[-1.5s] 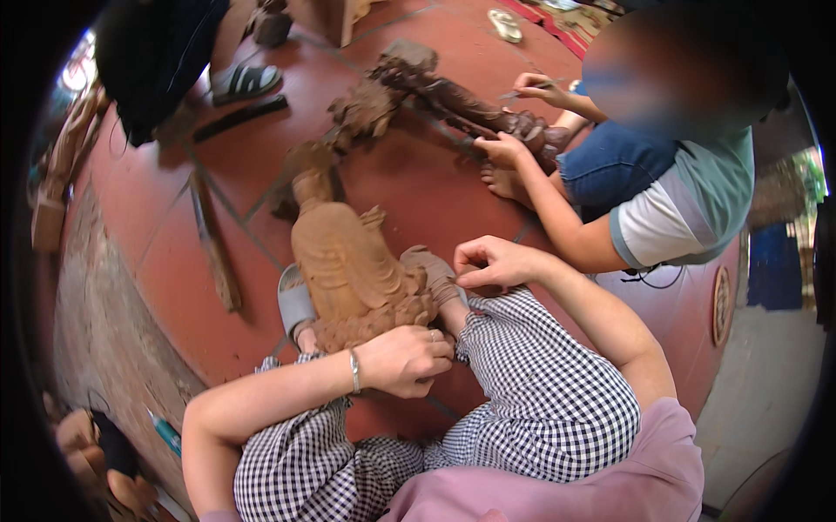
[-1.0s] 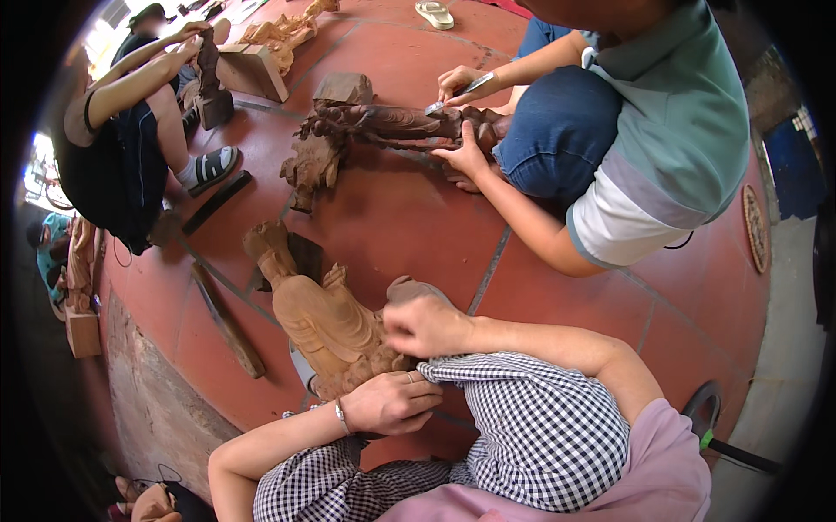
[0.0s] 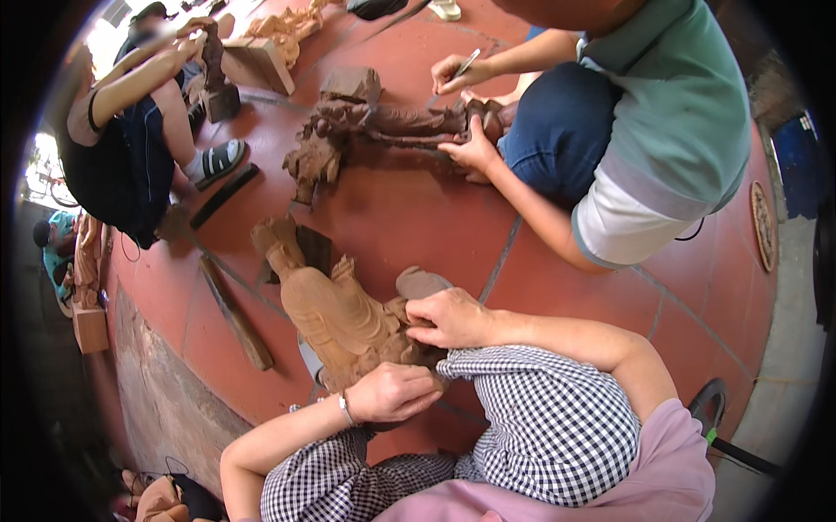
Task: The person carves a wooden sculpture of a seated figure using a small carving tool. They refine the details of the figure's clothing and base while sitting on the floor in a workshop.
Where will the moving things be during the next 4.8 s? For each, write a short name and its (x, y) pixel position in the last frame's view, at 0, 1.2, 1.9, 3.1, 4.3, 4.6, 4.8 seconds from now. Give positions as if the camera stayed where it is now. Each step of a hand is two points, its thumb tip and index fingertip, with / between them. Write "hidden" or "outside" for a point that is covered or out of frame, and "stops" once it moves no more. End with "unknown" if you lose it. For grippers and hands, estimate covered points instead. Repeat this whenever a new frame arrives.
small folded brown sandpaper: (401, 313) (403, 308) (411, 314) (351, 321) (375, 300) (358, 290) (357, 296)
left hand: (435, 397)/(430, 392) (431, 398)/(439, 388) outside (435, 410)/(443, 397) stops
right hand: (411, 335)/(424, 322) (411, 329)/(418, 317) (407, 325)/(417, 311) (375, 334)/(358, 326) (386, 304)/(378, 300) (362, 297)/(357, 283) (362, 301)/(355, 288)

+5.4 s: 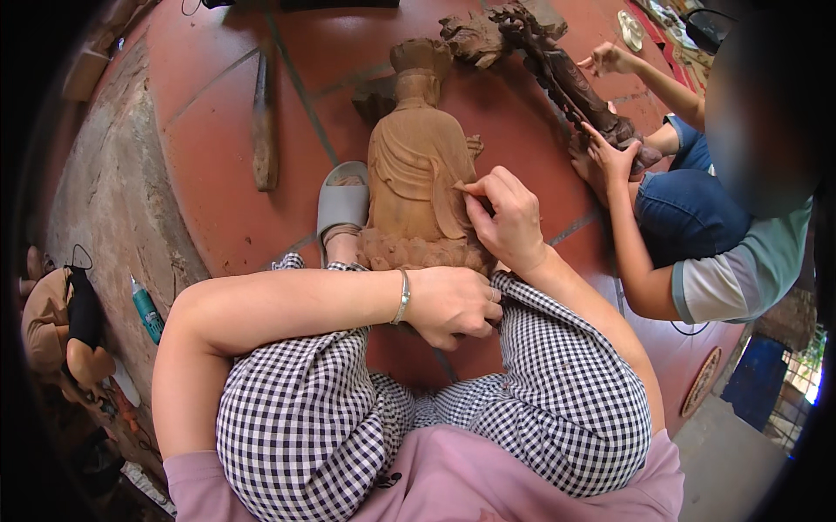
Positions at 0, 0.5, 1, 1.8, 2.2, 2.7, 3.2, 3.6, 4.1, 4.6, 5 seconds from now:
small folded brown sandpaper: (461, 187) (450, 161) (461, 177) (470, 187) (514, 186) (465, 191) (459, 188) (453, 186) (448, 182) stops
left hand: (450, 343)/(473, 330) (451, 340)/(475, 328) (456, 335)/(470, 324) (453, 337)/(468, 325) (439, 339)/(471, 328) (425, 342)/(460, 333) (419, 343)/(457, 333) (419, 344)/(460, 333) (417, 345)/(460, 333) (418, 345)/(455, 333) (421, 339)/(458, 330)
right hand: (470, 192)/(475, 188) (454, 169)/(460, 160) (471, 185)/(475, 182) (478, 192)/(480, 185) (515, 185)/(531, 164) (473, 203)/(471, 178) (455, 193)/(464, 180) (454, 188)/(466, 184) (450, 184)/(461, 178) (443, 186)/(454, 179) (450, 188)/(459, 184)

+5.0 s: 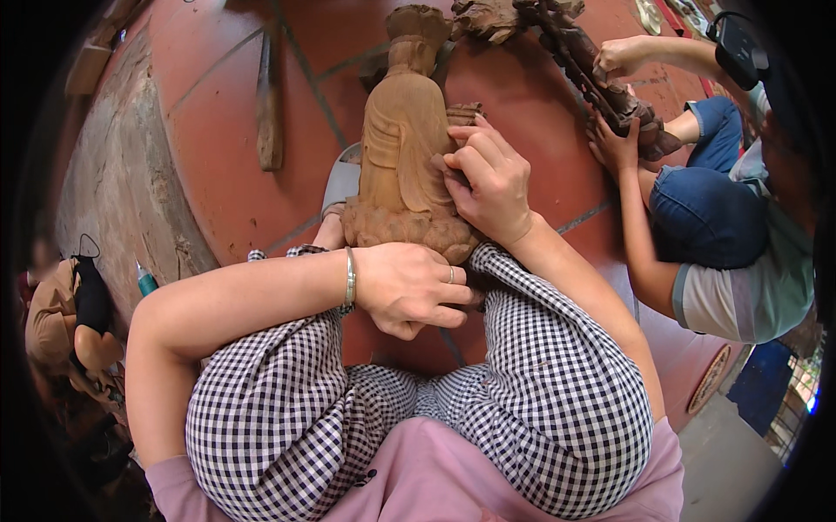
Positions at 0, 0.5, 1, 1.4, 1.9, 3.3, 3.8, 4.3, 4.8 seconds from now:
small folded brown sandpaper: (440, 162) (434, 154) (434, 149) (423, 137) (436, 146) (432, 137) (433, 177) (433, 137) (454, 186)
right hand: (445, 165)/(455, 161) (439, 154)/(452, 151) (436, 148)/(446, 145) (429, 137)/(437, 135) (439, 148)/(448, 148) (421, 147)/(437, 146) (427, 176)/(441, 172) (418, 141)/(436, 141) (447, 185)/(463, 183)

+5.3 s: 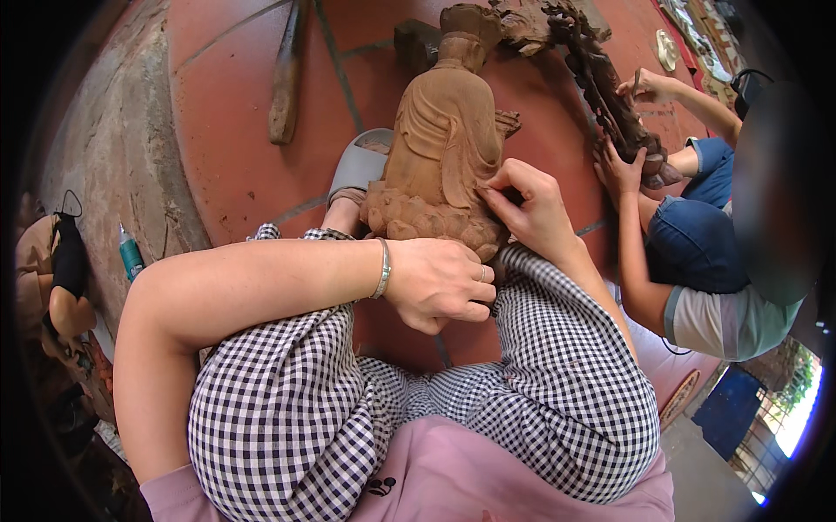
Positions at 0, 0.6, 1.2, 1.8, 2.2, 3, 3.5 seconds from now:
small folded brown sandpaper: (483, 185) (460, 146) (480, 168) (473, 152) (464, 149) (462, 132) (460, 149)
right hand: (479, 188)/(491, 183) (467, 153)/(482, 150) (473, 166)/(484, 162) (469, 155)/(492, 153) (461, 151)/(483, 150) (460, 133)/(483, 135) (460, 143)/(482, 148)

